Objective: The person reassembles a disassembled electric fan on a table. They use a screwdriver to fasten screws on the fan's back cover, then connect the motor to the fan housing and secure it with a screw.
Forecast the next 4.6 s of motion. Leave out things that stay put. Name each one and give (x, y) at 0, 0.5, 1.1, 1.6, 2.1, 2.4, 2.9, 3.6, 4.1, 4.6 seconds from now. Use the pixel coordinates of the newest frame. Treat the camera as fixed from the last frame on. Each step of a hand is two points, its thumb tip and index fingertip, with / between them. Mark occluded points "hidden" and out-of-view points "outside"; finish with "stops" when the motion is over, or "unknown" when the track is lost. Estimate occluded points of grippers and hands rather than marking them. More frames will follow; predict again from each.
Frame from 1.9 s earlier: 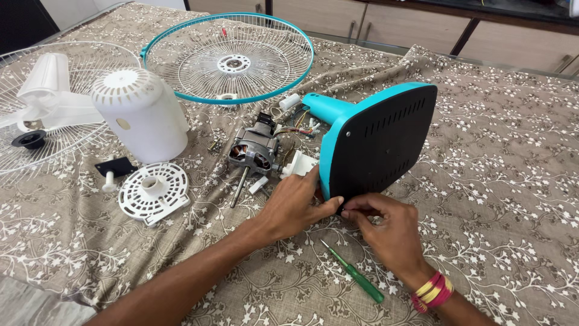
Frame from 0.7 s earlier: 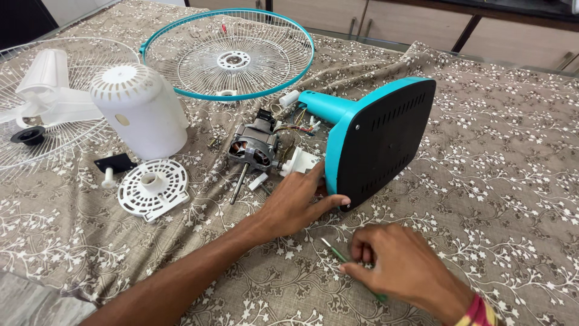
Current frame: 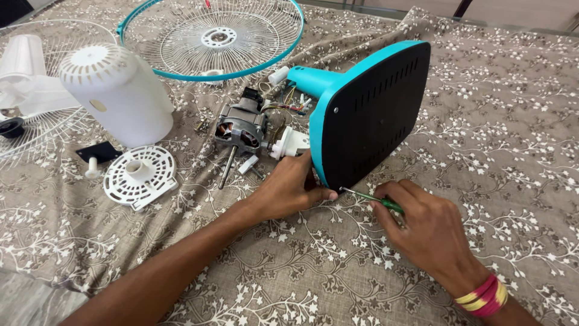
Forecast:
teal fan base with black bottom plate: (366, 110) (367, 107) (365, 107) (366, 109) (386, 110) (384, 108) (361, 109) (366, 107) stops
green screwdriver: (380, 202) (381, 204) (368, 200) (384, 203) (370, 210) (366, 207) (363, 198) (370, 219) (369, 209) (351, 196)
left hand: (334, 198)/(325, 158) (336, 199)/(323, 158) (339, 200)/(325, 152) (340, 200)/(324, 149) (337, 195)/(325, 161) (336, 197)/(323, 160) (339, 179)/(330, 173) (342, 164)/(314, 182) (340, 165)/(322, 169) (343, 164)/(315, 179)
right hand: (376, 204)/(381, 197) (375, 205)/(380, 201) (370, 204)/(377, 200) (379, 206)/(384, 201) (364, 196)/(360, 222) (360, 201)/(364, 217) (379, 199)/(370, 194) (359, 202)/(353, 210) (360, 204)/(356, 198) (363, 203)/(353, 202)

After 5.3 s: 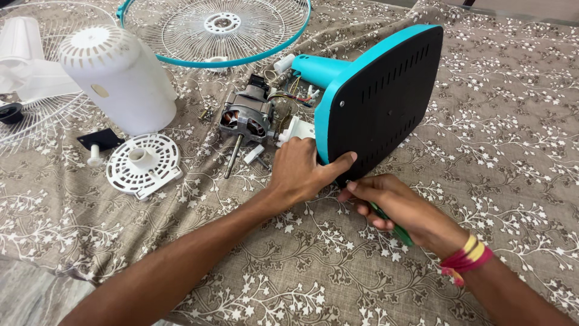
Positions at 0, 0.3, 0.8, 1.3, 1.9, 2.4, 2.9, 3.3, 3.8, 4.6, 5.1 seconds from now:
teal fan base with black bottom plate: (375, 100) (378, 98) (378, 98) (378, 98) (380, 102) (385, 104) (392, 98) (379, 103) (388, 97) (387, 90) (383, 94)
green screwdriver: (384, 217) (356, 200) hidden hidden (356, 230) stops
small silver screw: hidden hidden hidden hidden hidden hidden outside outside (342, 105) (345, 106) (347, 106)
left hand: (352, 161)/(323, 169) (329, 145)/(313, 165) (282, 78)/(285, 106) (304, 96)/(303, 102) (403, 47)/(360, 49) (387, 76)/(355, 77) (370, 145)/(358, 118) (339, 121)/(323, 78) (339, 119)/(321, 70) (344, 119)/(324, 62) (339, 113)/(329, 63)
right hand: (350, 186)/(345, 205) (345, 203)/(350, 206) (297, 222)/(296, 204) (285, 218)/(272, 216) (466, 59)/(462, 60) (450, 69)/(443, 70) outside outside (353, 105)/(353, 99) (348, 106)/(352, 101) (352, 94)/(370, 105)

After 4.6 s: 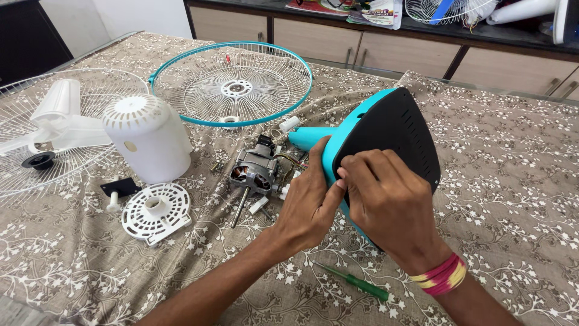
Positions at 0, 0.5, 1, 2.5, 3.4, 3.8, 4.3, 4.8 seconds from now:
green screwdriver: (356, 282) (356, 282) (356, 282) (393, 169) (385, 179) (381, 176) (382, 178) (387, 181)
left hand: (342, 180)/(324, 133) (337, 175)/(327, 133) (334, 174)/(329, 129) (336, 171)/(330, 134) (337, 168)/(330, 133) (328, 165)/(330, 131) stops
right hand: (344, 171)/(348, 167) (347, 161)/(362, 170) (343, 169)/(351, 169) (402, 186)/(397, 162) (379, 193)/(388, 170) (384, 189)/(392, 169) (384, 193)/(392, 177) (374, 186)/(396, 177)

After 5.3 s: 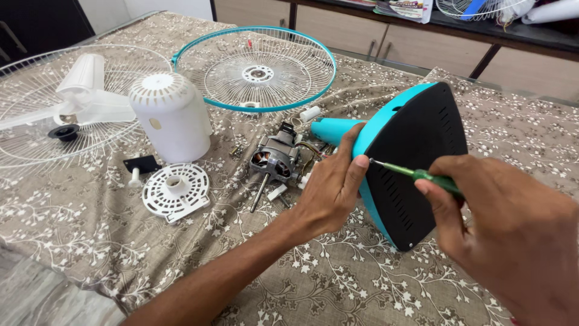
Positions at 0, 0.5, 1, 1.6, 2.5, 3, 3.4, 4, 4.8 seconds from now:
teal fan base with black bottom plate: (405, 158) (405, 159) (404, 159) (404, 162) (402, 163) (398, 166) (400, 164) (406, 166) (398, 170)
green screwdriver: (423, 177) (427, 179) (422, 180) (418, 176) (405, 170) (403, 168) (394, 171) (386, 183) (494, 174)
small silver screw: (372, 160) (372, 161) (370, 160) (372, 159) (359, 157) (355, 160) (356, 161) (358, 164) hidden
left hand: (362, 156)/(362, 124) (363, 156)/(363, 125) (362, 157)/(361, 125) (374, 170)/(355, 114) (376, 173)/(356, 116) (387, 171)/(355, 131) (385, 170)/(363, 112) (392, 171)/(360, 119) (366, 141)/(343, 135)
right hand: (421, 184)/(445, 173) (415, 186)/(450, 171) (415, 187)/(443, 194) (422, 183)/(426, 165) (399, 183)/(418, 171) (435, 182)/(399, 154) (434, 181)/(396, 159) (394, 178)/(389, 205) (459, 164)/(465, 168)

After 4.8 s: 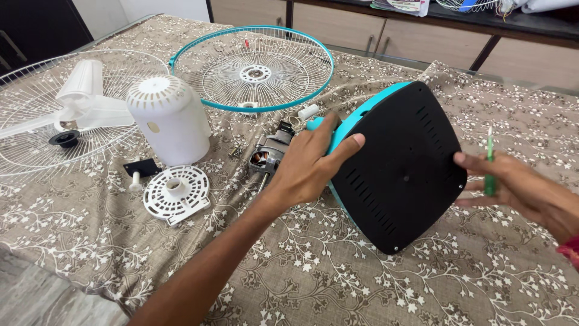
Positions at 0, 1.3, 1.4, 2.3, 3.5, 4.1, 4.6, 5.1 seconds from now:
teal fan base with black bottom plate: (394, 165) (404, 175) (404, 175) (404, 175) (412, 174) stops
green screwdriver: (489, 165) (519, 116) (549, 117) (415, 205) (416, 192) (420, 191) (416, 186) (413, 181)
small silver screw: hidden hidden hidden (375, 184) (387, 171) (387, 171) (383, 172) (381, 169)
left hand: (358, 137)/(337, 131) (277, 204)/(284, 207) (276, 202)/(290, 200) (370, 184)/(370, 166) (374, 187)/(385, 144) (365, 188)/(382, 143) stops
right hand: (455, 156)/(462, 161) (494, 110)/(504, 118) (524, 112)/(514, 125) (384, 183)/(389, 171) (392, 173)/(398, 165) (390, 177)/(396, 166) (387, 178)/(391, 166) (383, 171)/(396, 159)

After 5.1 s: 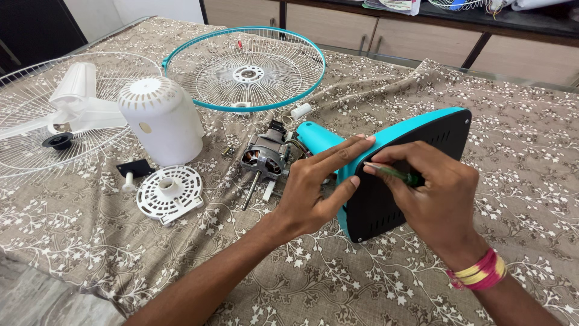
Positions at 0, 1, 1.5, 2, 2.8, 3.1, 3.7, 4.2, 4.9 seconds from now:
green screwdriver: (398, 175) (385, 187) (393, 202) (397, 178) (423, 176) (421, 177) (407, 182) (423, 177) (418, 179)
small silver screw: (367, 164) (369, 167) (370, 168) (372, 165) (374, 161) (373, 161) (374, 159) stops
left hand: (353, 183)/(369, 140) (355, 186)/(370, 144) (349, 181)/(367, 144) (358, 176)/(374, 139) (369, 178)/(372, 131) stops
right hand: (369, 166)/(381, 153) (370, 160)/(385, 172) (378, 173)/(384, 163) (370, 180)/(394, 179) (425, 185)/(432, 174) (420, 185)/(430, 174) (410, 192)/(425, 184) (417, 188)/(437, 180) (418, 186)/(430, 177)

